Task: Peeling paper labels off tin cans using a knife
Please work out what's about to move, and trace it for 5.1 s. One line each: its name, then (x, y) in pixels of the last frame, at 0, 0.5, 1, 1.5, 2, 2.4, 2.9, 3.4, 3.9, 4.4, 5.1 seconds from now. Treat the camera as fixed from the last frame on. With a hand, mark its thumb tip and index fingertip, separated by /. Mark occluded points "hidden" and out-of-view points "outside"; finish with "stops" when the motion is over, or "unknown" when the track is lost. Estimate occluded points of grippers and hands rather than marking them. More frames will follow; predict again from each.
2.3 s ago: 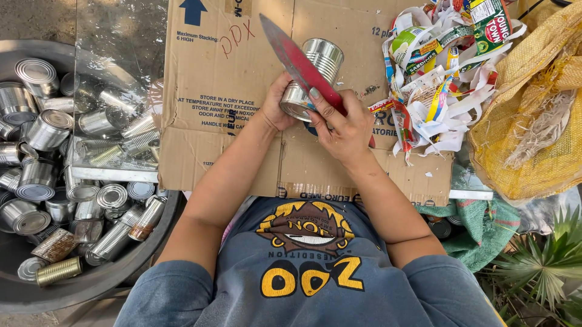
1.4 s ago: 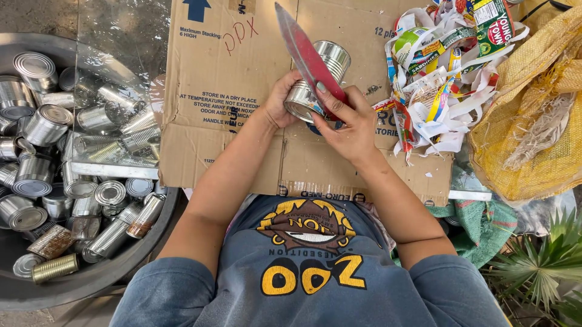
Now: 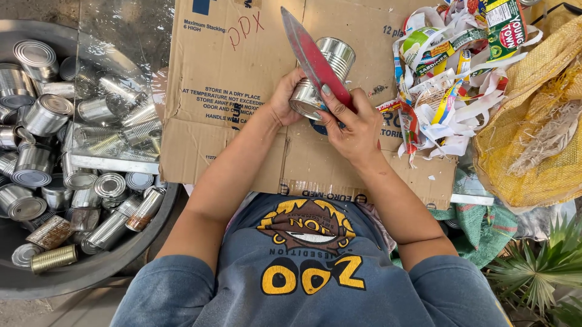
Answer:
red-bladed knife: (324, 74) (320, 84) (332, 73) (322, 77) (321, 78) (326, 77) (320, 86) (343, 67) (331, 79) (346, 71) (345, 73)
left hand: (308, 68)/(323, 75) (308, 77)/(320, 81) (312, 69)/(327, 77) (312, 71)/(324, 78) (312, 76)/(322, 80) (312, 72)/(325, 79) (309, 77)/(323, 81) (311, 66)/(331, 69) (312, 74)/(326, 77) (317, 74)/(328, 79) (320, 76)/(332, 81)
right hand: (319, 109)/(320, 91) (318, 112)/(315, 97) (314, 115)/(330, 84) (319, 111)/(320, 92) (316, 111)/(318, 93) (319, 112)/(324, 93) (318, 115)/(316, 100) (347, 98)/(343, 81) (322, 114)/(326, 96) (320, 119)/(336, 85) (315, 124)/(339, 78)

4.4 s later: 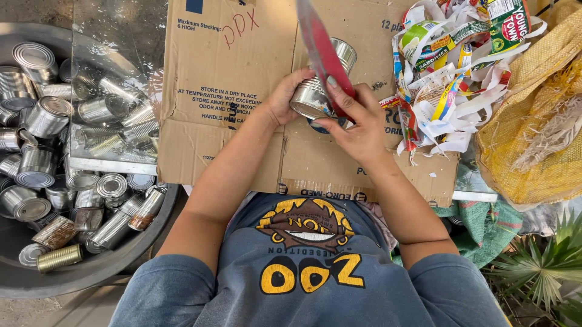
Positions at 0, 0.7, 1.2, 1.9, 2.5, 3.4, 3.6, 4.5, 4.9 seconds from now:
bare ribbed silver tin can: (324, 79) (325, 82) (327, 83) (305, 65) (301, 61) (311, 67) (336, 83) (119, 181) (99, 181)
red-bladed knife: (333, 68) (333, 70) (313, 82) (373, 78) (375, 94) stops
left hand: (312, 72)/(324, 77) (315, 73)/(327, 79) (312, 78)/(324, 80) (298, 74)/(307, 57) (300, 80)/(303, 50) (282, 59)/(313, 61) (312, 75)/(325, 76) (70, 211)/(91, 187) (53, 219)/(73, 192)
right hand: (314, 117)/(329, 82) (309, 123)/(333, 75) (318, 114)/(318, 100) (378, 98)/(381, 64) (302, 104)/(333, 59) (362, 84)/(364, 68) (342, 102)/(363, 75) (110, 262)/(90, 221) (84, 246)/(64, 206)

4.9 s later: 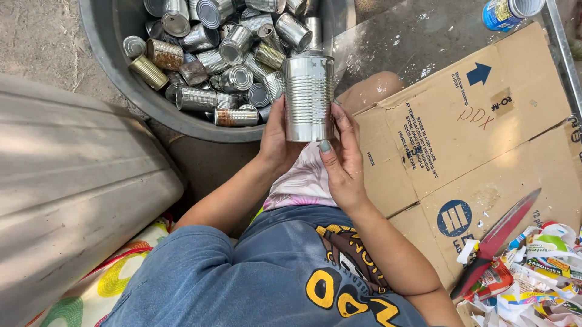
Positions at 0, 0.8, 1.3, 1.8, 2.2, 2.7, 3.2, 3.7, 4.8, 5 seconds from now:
bare ribbed silver tin can: (308, 98) outside stops
tin can with yellow and red label: hidden hidden hidden hidden hidden (454, 185) (441, 161) (486, 189) outside outside
left hand: (279, 96)/(305, 92) (208, 97)/(197, 98) (425, 225)/(438, 209) outside (478, 283)/(470, 256) (441, 185)/(443, 181) (441, 168)/(429, 165) (470, 176)/(452, 168) (560, 217)/(554, 203) (539, 219)/(530, 206)
right hand: (321, 142)/(333, 104) (289, 144)/(284, 125) (466, 242)/(461, 235) (530, 283)/(526, 278) (571, 239)/(558, 233) (459, 204)/(456, 187) (391, 157)/(403, 150) (467, 181)/(462, 176) (578, 238)/outside outside

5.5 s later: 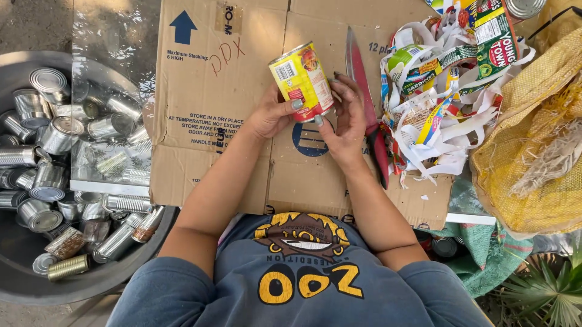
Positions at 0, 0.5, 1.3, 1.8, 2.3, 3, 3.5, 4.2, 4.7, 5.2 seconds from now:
tin can with yellow and red label: (302, 83) (318, 90) (306, 112) (304, 107) (285, 87) (300, 108) stops
left hand: (299, 104)/(301, 78) (248, 86)/(300, 70) (298, 116)/(307, 80) (282, 94)/(300, 85) (262, 70)/(292, 66) (300, 117)/(305, 79) (300, 119)/(301, 84) (306, 118)/(298, 86) stops
right hand: (313, 118)/(333, 84) (346, 94)/(356, 69) (321, 108)/(333, 88) (325, 104)/(326, 83) (305, 120)/(307, 100) (319, 108)/(333, 87) (325, 104)/(328, 91) (323, 104)/(326, 97) stops

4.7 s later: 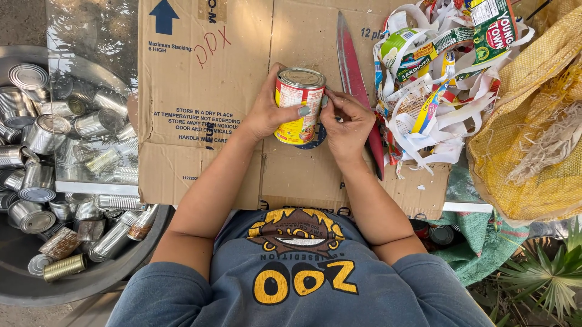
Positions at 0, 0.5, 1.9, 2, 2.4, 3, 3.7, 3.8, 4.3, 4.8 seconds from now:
left hand: (306, 115)/(294, 81) (307, 114)/(295, 81) (306, 105)/(303, 85) (303, 103)/(303, 85) (299, 96)/(303, 86) (289, 89)/(302, 87) (288, 86)/(303, 93) (290, 86)/(304, 95) (291, 88)/(306, 97) (292, 96)/(304, 88)
right hand: (325, 101)/(327, 94) (325, 100)/(324, 94) (330, 95)/(328, 100) (330, 96)/(326, 101) (323, 97)/(327, 99) (326, 97)/(328, 101) (333, 94)/(333, 97) (331, 93)/(332, 95) (334, 94)/(337, 99) (341, 92)/(343, 93)

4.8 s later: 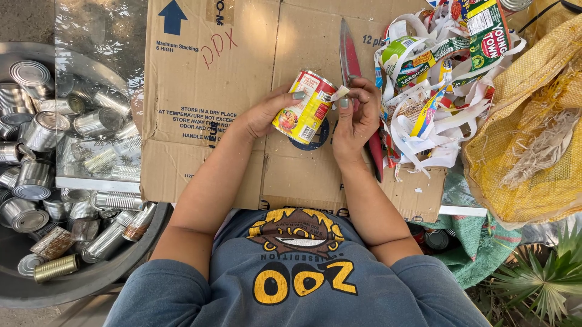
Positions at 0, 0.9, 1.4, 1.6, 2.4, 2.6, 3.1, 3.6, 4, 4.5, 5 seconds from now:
left hand: (294, 100)/(305, 94) (299, 100)/(312, 95) (289, 89)/(305, 91) (294, 95)/(307, 92) (297, 101)/(307, 88) (308, 107)/(313, 88) (314, 122)/(310, 72) (315, 133)/(311, 70) (315, 133)/(310, 70) (303, 105)/(316, 94) (274, 80)/(303, 87)
right hand: (344, 96)/(345, 97) (347, 92)/(356, 98) (345, 93)/(350, 79) (336, 93)/(335, 83) (345, 94)/(338, 91) (340, 95)/(341, 82) (321, 104)/(341, 85) (322, 108)/(334, 99) (320, 115)/(325, 115) (332, 113)/(342, 88) (331, 110)/(325, 90)

